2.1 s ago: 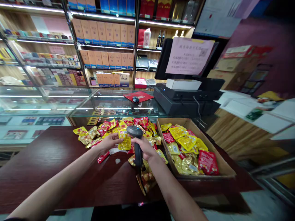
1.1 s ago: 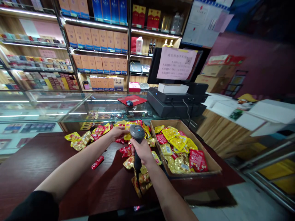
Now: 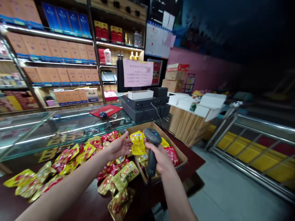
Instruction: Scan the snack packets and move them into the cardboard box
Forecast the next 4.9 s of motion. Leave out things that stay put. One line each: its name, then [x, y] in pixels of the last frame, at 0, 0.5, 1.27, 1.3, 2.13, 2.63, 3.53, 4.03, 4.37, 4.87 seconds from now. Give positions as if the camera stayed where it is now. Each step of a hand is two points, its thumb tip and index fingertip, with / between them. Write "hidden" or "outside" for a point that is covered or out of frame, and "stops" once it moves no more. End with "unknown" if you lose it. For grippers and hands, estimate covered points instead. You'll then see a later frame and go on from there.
black handheld barcode scanner: [152, 147] [158, 149] [77, 180] [76, 180] [98, 162] [111, 156] [103, 168] [104, 168] [123, 149] [155, 127]
bright yellow snack packet: [138, 144] [148, 152] [165, 166] stops
red snack packet: [59, 202] [59, 202] [59, 202] [55, 198] [85, 165] [100, 150] [99, 141] [106, 142] [111, 142] [146, 134]
left hand: [129, 131]/[136, 141] [128, 132]/[136, 141] [41, 180]/[52, 181] [40, 183]/[51, 183] [84, 162]/[83, 160] [100, 146]/[95, 146] [99, 139]/[93, 140] unknown
right hand: [146, 143]/[145, 139] [152, 146]/[151, 141] [62, 184]/[67, 182] [62, 184]/[67, 182] [89, 164]/[90, 160] [103, 156]/[103, 155] [95, 169]/[97, 174] [96, 168]/[98, 172] [116, 148]/[118, 146] [151, 126]/[150, 124]

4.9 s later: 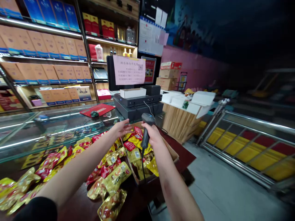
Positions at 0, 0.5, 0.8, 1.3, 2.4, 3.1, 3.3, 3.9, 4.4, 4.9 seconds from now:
black handheld barcode scanner: [147, 126] [128, 164] [128, 206] [110, 183] [96, 169] [83, 172] [81, 173] [100, 152] [145, 136] [128, 155]
crinkled gold snack packet with orange picture: [112, 206] [112, 206] [107, 216] [96, 191] [80, 151] [76, 142] [74, 146] [87, 151] [133, 138] [142, 151]
left hand: [129, 120]/[130, 122] [109, 151]/[112, 150] [103, 207]/[106, 193] [98, 198]/[98, 182] [85, 152]/[83, 151] [77, 143]/[77, 141] [74, 144]/[74, 142] [84, 146]/[85, 146] [121, 124]/[131, 134] [102, 139]/[114, 146]
right hand: [142, 125]/[142, 123] [120, 164]/[120, 158] [119, 208]/[120, 196] [104, 183]/[105, 179] [85, 172]/[86, 169] [73, 175]/[74, 182] [70, 176]/[72, 182] [91, 153]/[92, 149] [138, 136]/[138, 133] [121, 156]/[121, 150]

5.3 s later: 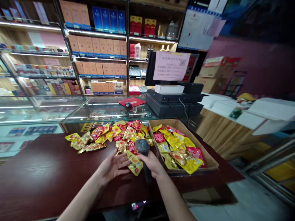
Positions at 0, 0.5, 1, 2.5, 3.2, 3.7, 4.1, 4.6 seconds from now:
black handheld barcode scanner: [144, 155] [143, 157] [139, 151] [133, 129] [159, 134] [212, 145] [202, 140] hidden
flat pale gold snack packet: [134, 163] [130, 156] [125, 147] [128, 119] [142, 133] [183, 138] [184, 144] [184, 144]
left hand: [119, 149]/[128, 154] [120, 155]/[126, 156] [125, 151]/[127, 147] [128, 124]/[128, 122] [138, 126]/[141, 129] [173, 118]/[184, 133] [153, 118]/[160, 130] [109, 137]/[117, 144]
right hand: [136, 155]/[136, 150] [137, 156]/[137, 154] [133, 153]/[133, 147] [125, 127]/[127, 133] [154, 132]/[152, 130] [202, 139]/[197, 137] [193, 137]/[189, 132] unknown

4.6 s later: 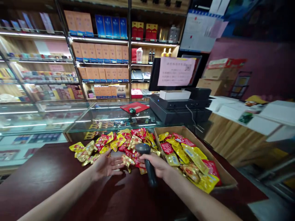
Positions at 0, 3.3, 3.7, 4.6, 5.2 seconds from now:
black handheld barcode scanner: hidden [157, 142] [178, 153] [189, 161] [161, 170]
small crinkled gold snack packet: [128, 162] [142, 138] [156, 149] hidden [174, 160]
left hand: [114, 150]/[123, 157] [140, 137]/[140, 136] [149, 132]/[158, 144] [148, 133]/[156, 142] [127, 156]/[132, 156]

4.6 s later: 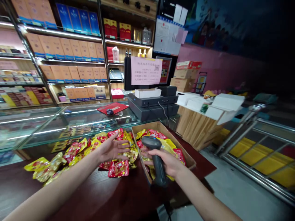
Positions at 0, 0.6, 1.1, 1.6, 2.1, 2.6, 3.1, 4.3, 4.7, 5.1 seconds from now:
black handheld barcode scanner: [155, 154] [134, 168] [130, 167] [120, 154] [119, 148] [116, 150] [116, 148] [168, 134] [148, 138] [128, 150]
red snack packet: [118, 169] [118, 169] [118, 167] [113, 155] [112, 149] [106, 139] [109, 138] [158, 138] stops
left hand: [119, 134]/[129, 142] [99, 162]/[106, 161] [113, 168]/[112, 160] [107, 148]/[106, 147] [107, 146]/[107, 140] [103, 142]/[103, 137] [106, 141]/[106, 136] [144, 122]/[151, 128] [119, 128]/[126, 131] [108, 156]/[115, 157]
right hand: [149, 153]/[146, 148] [128, 167]/[128, 162] [124, 165]/[125, 163] [113, 157]/[112, 153] [112, 151]/[110, 145] [109, 150]/[109, 151] [108, 147]/[110, 152] [162, 130]/[162, 128] [142, 135]/[142, 131] [122, 148]/[123, 145]

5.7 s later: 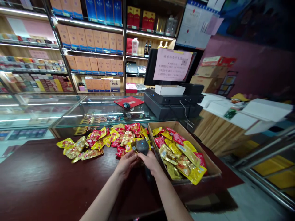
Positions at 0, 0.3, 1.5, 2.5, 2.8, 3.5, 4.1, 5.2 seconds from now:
black handheld barcode scanner: [144, 154] [142, 156] [136, 136] [198, 138] [175, 140] [141, 151] [145, 150] [134, 155]
shiny gold snack packet: [136, 153] [131, 150] [129, 121] [168, 155] stops
small yellow-gold snack packet: hidden hidden hidden hidden [149, 148] [130, 147] [135, 149] [123, 143]
left hand: [138, 156]/[137, 151] [129, 150]/[130, 147] [130, 129]/[128, 125] [177, 127]/[179, 129] [153, 129]/[155, 129] [127, 148]/[127, 142] [136, 150]/[133, 146] [130, 142]/[128, 138]
right hand: [138, 153]/[137, 152] [136, 154]/[135, 152] [128, 134]/[128, 140] [192, 132]/[190, 130] [169, 137]/[167, 133] [134, 150]/[134, 149] [139, 147]/[138, 145] [126, 153]/[127, 157]

